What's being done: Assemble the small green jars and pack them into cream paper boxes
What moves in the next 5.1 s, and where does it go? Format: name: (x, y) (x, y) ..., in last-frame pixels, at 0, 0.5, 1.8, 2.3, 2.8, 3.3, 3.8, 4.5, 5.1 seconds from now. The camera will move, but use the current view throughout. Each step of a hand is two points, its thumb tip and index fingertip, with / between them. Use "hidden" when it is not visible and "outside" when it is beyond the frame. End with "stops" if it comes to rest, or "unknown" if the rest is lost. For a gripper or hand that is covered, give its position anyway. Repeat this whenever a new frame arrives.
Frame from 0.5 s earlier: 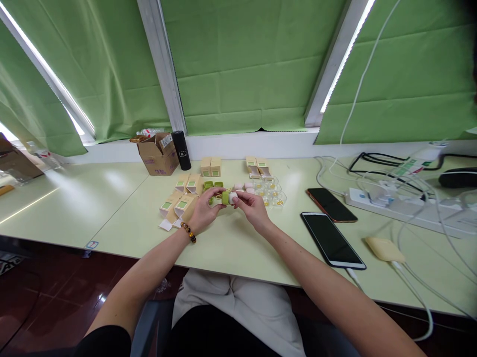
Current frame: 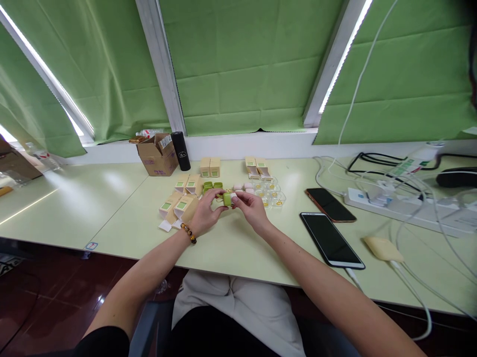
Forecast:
small green jar base: (227, 199) (224, 197) (222, 198) (224, 199) (222, 200) (223, 200) (229, 199) (227, 199) (218, 192)
pale pink-white rounded insert: (233, 198) (230, 198) (226, 199) (227, 199) (224, 200) (224, 200) (224, 198) hidden hidden
left hand: (228, 206)/(226, 193) (231, 204)/(226, 188) (228, 198)/(230, 192) (229, 199)/(232, 195) (234, 203)/(231, 201) (229, 199)/(229, 202) (220, 192)/(235, 201) (230, 207)/(230, 193) (224, 199)/(219, 187)
right hand: (232, 197)/(230, 197) (228, 199)/(229, 197) (230, 204)/(224, 193) (231, 206)/(225, 192) (229, 206)/(222, 193) (226, 206)/(224, 191) (230, 204)/(233, 191) (232, 198)/(238, 186) (270, 203)/(267, 205)

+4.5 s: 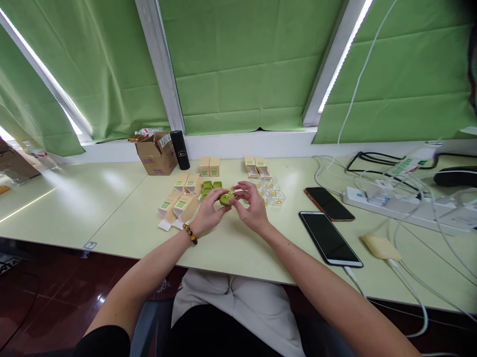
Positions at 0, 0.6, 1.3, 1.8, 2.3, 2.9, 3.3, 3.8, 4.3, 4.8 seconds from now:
small green jar base: (227, 198) (217, 191) (212, 187) (213, 188) (218, 191) (224, 196) (227, 194) (230, 191) stops
clear plastic jar cover: hidden (259, 201) (237, 193) (232, 198) (231, 198) (230, 202) (229, 200) stops
left hand: (230, 206)/(229, 192) (224, 198)/(218, 186) (212, 187)/(211, 184) (213, 192)/(210, 184) (220, 198)/(217, 185) (228, 203)/(223, 190) (224, 197)/(221, 184) (228, 201)/(223, 187) (229, 201)/(223, 193) (219, 192)/(221, 190)
right hand: (231, 197)/(237, 185) (269, 202)/(266, 205) (244, 189)/(242, 189) (229, 207)/(233, 189) (227, 204)/(230, 191) (224, 205)/(230, 193) (226, 202)/(232, 191) (230, 197)/(234, 188) (229, 200)/(230, 191) (233, 198)/(234, 185)

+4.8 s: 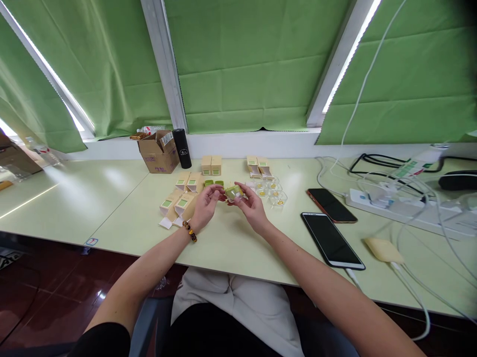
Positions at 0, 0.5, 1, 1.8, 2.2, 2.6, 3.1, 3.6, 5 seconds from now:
small green jar base: (233, 192) (245, 190) (231, 194) (233, 213) stops
clear plastic jar cover: (233, 196) (246, 194) (231, 199) (233, 219) stops
cream paper box with green label: (253, 166) (253, 166) (253, 166) (253, 166) (252, 162) (245, 148) (216, 169) (232, 172) (233, 181)
left hand: (220, 191)/(223, 189) (222, 191)/(222, 191) (233, 201)/(227, 190) (234, 222)/(239, 209) (236, 224)/(240, 208) (225, 195)/(226, 190) (216, 179)/(210, 176) (230, 184)/(222, 175) (233, 200)/(224, 186)
right hand: (234, 197)/(235, 184) (250, 186)/(242, 188) (230, 205)/(237, 187) (259, 179)/(254, 175) (249, 178)/(249, 177) (249, 165)/(244, 163) (227, 209)/(215, 197) (246, 195)/(246, 176) (239, 198)/(248, 176)

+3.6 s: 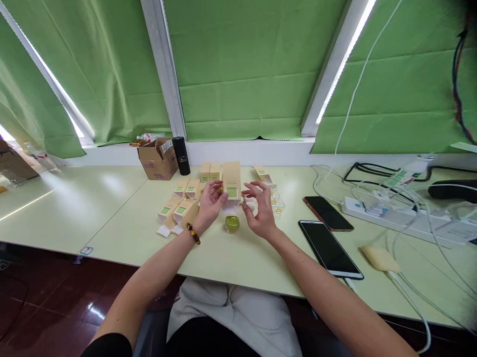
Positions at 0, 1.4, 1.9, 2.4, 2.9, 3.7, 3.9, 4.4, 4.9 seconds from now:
cream paper box with green label: (232, 181) (232, 190) (238, 206) (224, 184) (231, 188) (233, 197) (235, 196) (236, 192) (233, 192)
left hand: (229, 192)/(221, 183) (232, 208)/(223, 194) (232, 214)/(227, 208) (227, 204)/(211, 181) (227, 201)/(229, 188) (232, 204)/(231, 189) (230, 206)/(232, 187) (232, 205)/(231, 191) (229, 200)/(227, 193)
right hand: (245, 203)/(244, 184) (238, 206)/(246, 184) (240, 211)/(242, 207) (237, 201)/(247, 177) (240, 207)/(237, 192) (239, 203)/(237, 193) (240, 202)/(239, 191) (239, 203)/(238, 191) (238, 209)/(237, 194)

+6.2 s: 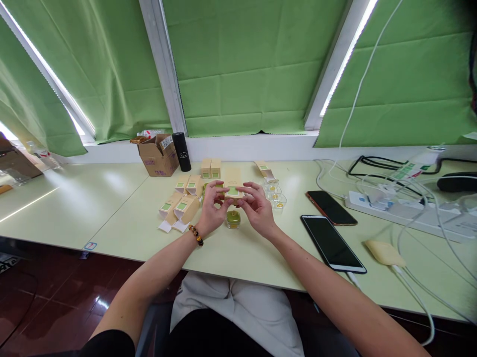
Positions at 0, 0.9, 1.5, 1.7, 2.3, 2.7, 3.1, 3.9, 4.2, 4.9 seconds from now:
small green jar base: (233, 218) (233, 218) (234, 215) (239, 211) (241, 210) (240, 207) (244, 190) (235, 197) (232, 205) (228, 211)
clear plastic jar cover: (233, 225) (233, 225) (234, 223) (238, 218) (240, 217) (240, 214) (239, 192) (232, 201) (231, 210) hidden
cream paper box with green label: (233, 185) (221, 179) (222, 189) (222, 203) (227, 213) (225, 212) (227, 214) (228, 217) stops
left hand: (232, 198)/(228, 192) (224, 190)/(216, 179) (219, 199)/(215, 187) (218, 211)/(217, 196) (221, 206)/(219, 204) (222, 201)/(226, 197) (225, 206)/(230, 193) stops
right hand: (239, 200)/(237, 190) (236, 209)/(226, 203) (236, 224)/(231, 212) (240, 219)/(238, 209) (242, 217)/(240, 208) (242, 213)/(241, 206) (245, 193)/(245, 186) (237, 201)/(235, 191) (235, 210)/(233, 202) (233, 206)/(230, 209)

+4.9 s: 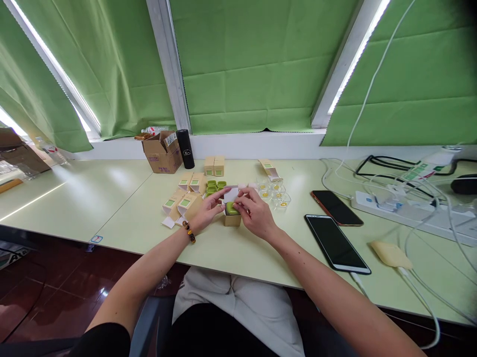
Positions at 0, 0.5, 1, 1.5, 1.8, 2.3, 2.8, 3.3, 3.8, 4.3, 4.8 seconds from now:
left hand: (228, 206)/(232, 189) (227, 207)/(232, 189) (228, 206)/(231, 190) (227, 203)/(228, 195) (227, 206)/(225, 198) (228, 206)/(226, 194) (227, 207)/(228, 206) (224, 207)/(227, 202) (228, 210)/(227, 211) (226, 212)/(226, 214) (228, 215)/(226, 218)
right hand: (236, 203)/(233, 207) (235, 206)/(231, 210) (242, 197)/(235, 198) (239, 202)/(242, 191) (236, 204)/(239, 193) (235, 205)/(236, 195) (241, 206)/(237, 204) (238, 206)/(238, 206) (238, 210)/(237, 212) (237, 213)/(237, 217) (238, 217)/(239, 221)

